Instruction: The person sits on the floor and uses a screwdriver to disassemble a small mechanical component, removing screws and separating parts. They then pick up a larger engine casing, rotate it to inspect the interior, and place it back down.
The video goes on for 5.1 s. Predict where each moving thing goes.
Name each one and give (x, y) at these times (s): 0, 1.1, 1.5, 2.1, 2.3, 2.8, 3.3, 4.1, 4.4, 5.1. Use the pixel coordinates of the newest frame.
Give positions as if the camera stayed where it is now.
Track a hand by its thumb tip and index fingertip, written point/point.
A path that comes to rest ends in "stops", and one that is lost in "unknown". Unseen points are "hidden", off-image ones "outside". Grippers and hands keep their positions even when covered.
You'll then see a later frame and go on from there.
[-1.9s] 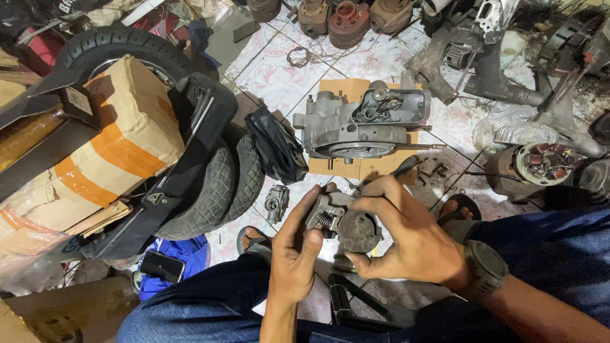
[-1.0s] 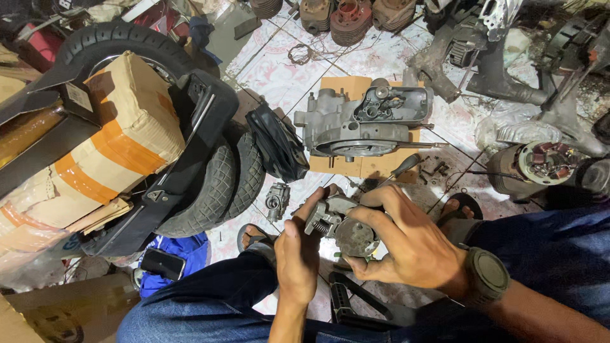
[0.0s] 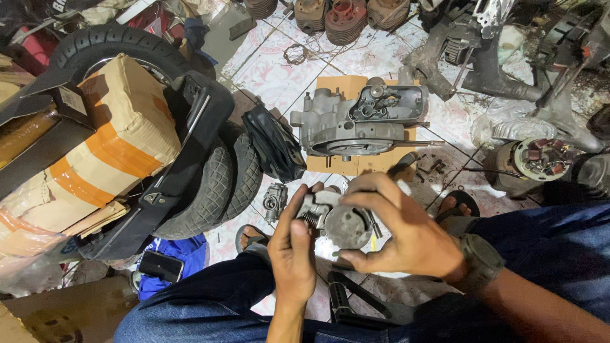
small metal gear selector box with round pulley: (335, 218) (348, 199) (348, 199) (347, 200) (346, 200) (345, 199) (344, 200) (343, 203) (343, 207) (357, 207)
left hand: (297, 222)/(304, 190) (325, 228)/(328, 202) (335, 226)/(334, 209) (330, 224)/(332, 208) (336, 225)/(335, 209) (338, 226)/(327, 209) (338, 226)/(326, 210) (296, 221)/(309, 193) (318, 220)/(339, 227) (309, 216)/(321, 232)
right hand: (342, 255)/(344, 200) (360, 219)/(358, 184) (361, 217)/(357, 185) (358, 214)/(353, 189) (358, 213)/(353, 190) (358, 212)/(352, 192) (357, 212)/(351, 194) (363, 211)/(350, 190) (366, 215)/(362, 198) (387, 195)/(369, 197)

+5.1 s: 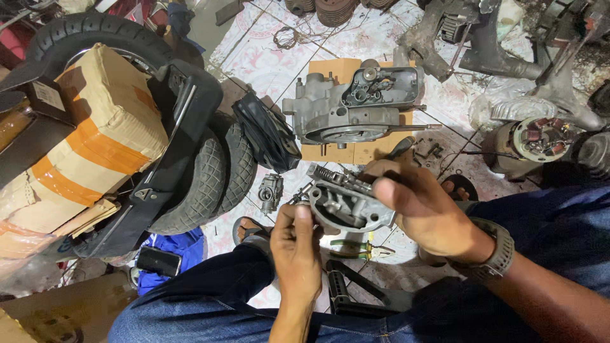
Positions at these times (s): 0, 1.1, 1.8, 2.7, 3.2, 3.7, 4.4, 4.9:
small metal gear selector box with round pulley: (349, 199) (333, 215) (332, 219) (347, 216) (339, 221) (342, 221) (331, 219) (325, 222)
left hand: (300, 210)/(313, 225) (305, 211)/(308, 224) (304, 213)/(296, 218) (306, 223)/(312, 213) (307, 222)/(312, 211) (305, 212)/(303, 213) (300, 209)/(332, 197) (284, 206)/(323, 187)
right hand: (379, 186)/(361, 188) (356, 217)/(346, 204) (346, 222)/(343, 210) (373, 200)/(357, 203) (359, 221)/(352, 207) (364, 218)/(356, 207) (342, 256)/(334, 202) (337, 262)/(330, 205)

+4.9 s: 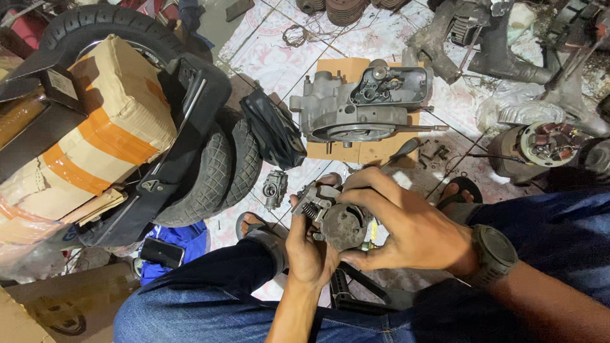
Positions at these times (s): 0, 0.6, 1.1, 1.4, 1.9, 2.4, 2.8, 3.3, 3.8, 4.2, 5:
small metal gear selector box with round pulley: (334, 217) (330, 224) (295, 204) (299, 199) (295, 195) (299, 201) (313, 204) (315, 217) (309, 232) (310, 242) (312, 246)
folded grey sandpaper strip: hidden hidden (396, 198) (396, 198) (393, 193) (348, 163) (354, 177) (374, 191) (365, 214) (357, 228) (358, 234)
left hand: (293, 200)/(332, 183) (303, 202)/(331, 188) (272, 197)/(290, 188) (275, 195)/(285, 176) (270, 192)/(283, 164) (277, 196)/(292, 169) (291, 202)/(304, 171) (288, 221)/(308, 180) (286, 264)/(304, 198) (292, 302)/(308, 217) (292, 292)/(310, 226)
right hand: (344, 257)/(341, 200) (343, 266)/(336, 210) (398, 153)/(395, 153) (389, 189)/(403, 190) (394, 203)/(397, 199) (357, 174)/(352, 170) (368, 192)/(361, 178) (361, 220)/(363, 198) (357, 241)/(350, 234) (359, 252)/(352, 243) (355, 264)/(351, 253)

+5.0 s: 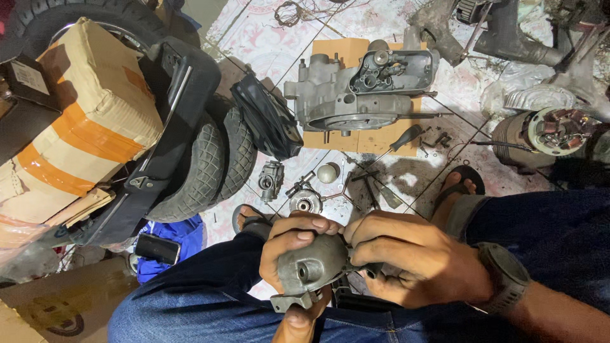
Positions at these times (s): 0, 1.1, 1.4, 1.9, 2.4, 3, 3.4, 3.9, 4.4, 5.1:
small metal gear selector box with round pulley: (312, 265) (305, 255) (309, 251) (316, 250) (317, 240) (326, 233) (323, 231) (324, 230) (320, 223) (327, 218)
folded grey sandpaper strip: (368, 268) (365, 249) (374, 242) (380, 258) (381, 251) (387, 248) (388, 247) (385, 246) (409, 224) (392, 224)
left hand: (292, 322)/(310, 239) (286, 302)/(302, 227) (289, 300)/(303, 225) (297, 292)/(309, 222) (298, 275)/(313, 215) (311, 260)/(323, 209) (305, 257)/(319, 208) (306, 255)/(319, 207) (282, 228)/(315, 196) (286, 203)/(320, 187)
right hand: (359, 278)/(354, 267) (370, 261)/(362, 250) (357, 246)/(361, 246) (358, 257)/(358, 254) (367, 251)/(358, 243) (366, 244)/(359, 236) (365, 246)/(362, 240) (370, 241)/(364, 233) (371, 225)/(368, 215) (365, 226)/(366, 218)

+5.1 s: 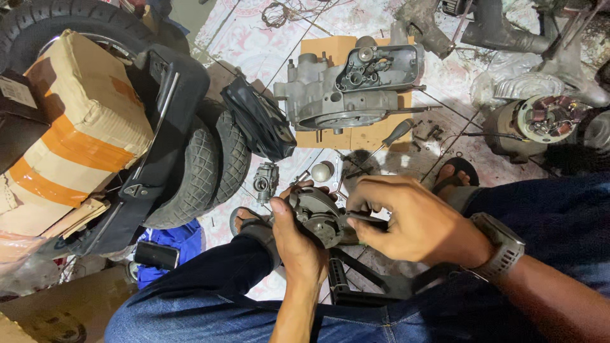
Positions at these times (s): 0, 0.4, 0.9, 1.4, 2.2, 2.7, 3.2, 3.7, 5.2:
small metal gear selector box with round pulley: (315, 217) (314, 217) (318, 217) (317, 216) (315, 215) (315, 211) (315, 212) (311, 212) (300, 211)
folded grey sandpaper strip: (367, 220) (359, 224) (360, 232) (362, 229) (355, 225) (361, 211) (360, 216) (351, 229) (340, 232)
left hand: (273, 204)/(308, 186) (267, 201)/(312, 187) (271, 208)/(307, 187) (270, 211)/(304, 188) (269, 208)/(304, 184) (266, 205)/(309, 181) (269, 195)/(313, 178) (268, 199)/(299, 179) (254, 199)/(282, 180)
right hand: (352, 223)/(353, 215) (343, 224)/(345, 218) (349, 231)/(346, 226) (344, 230)/(344, 223) (343, 228)/(336, 225) (340, 222)/(339, 216) (348, 207)/(348, 196) (344, 217)/(341, 202) (330, 217)/(325, 201)

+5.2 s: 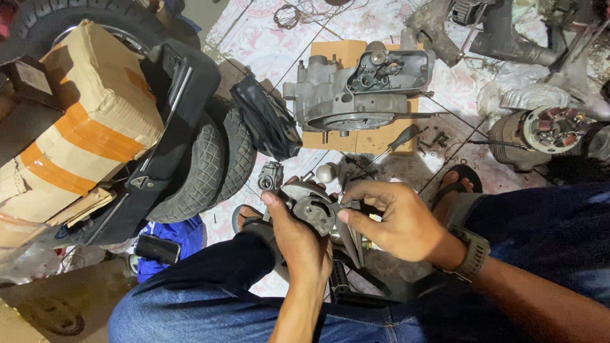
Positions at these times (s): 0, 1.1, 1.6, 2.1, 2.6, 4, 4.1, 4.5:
small metal gear selector box with round pulley: (310, 207) (304, 204) (288, 194) (293, 195) (321, 190) (352, 173) (371, 161) (437, 132)
folded grey sandpaper strip: (349, 229) (342, 237) (349, 224) (391, 232) (391, 225) stops
left hand: (266, 192)/(293, 176) (263, 188)/(291, 176) (246, 182)/(274, 168) (270, 175)/(289, 170) (320, 186)/(307, 183) (326, 177)/(327, 171) (319, 164)/(320, 171) (289, 129)/(297, 139)
right hand: (340, 213)/(336, 198) (341, 221)/(336, 208) (342, 230)/(334, 222) (380, 217)/(386, 213) (352, 213)/(338, 158) (351, 197)/(360, 156) (363, 175)/(372, 153) (451, 118)/(437, 123)

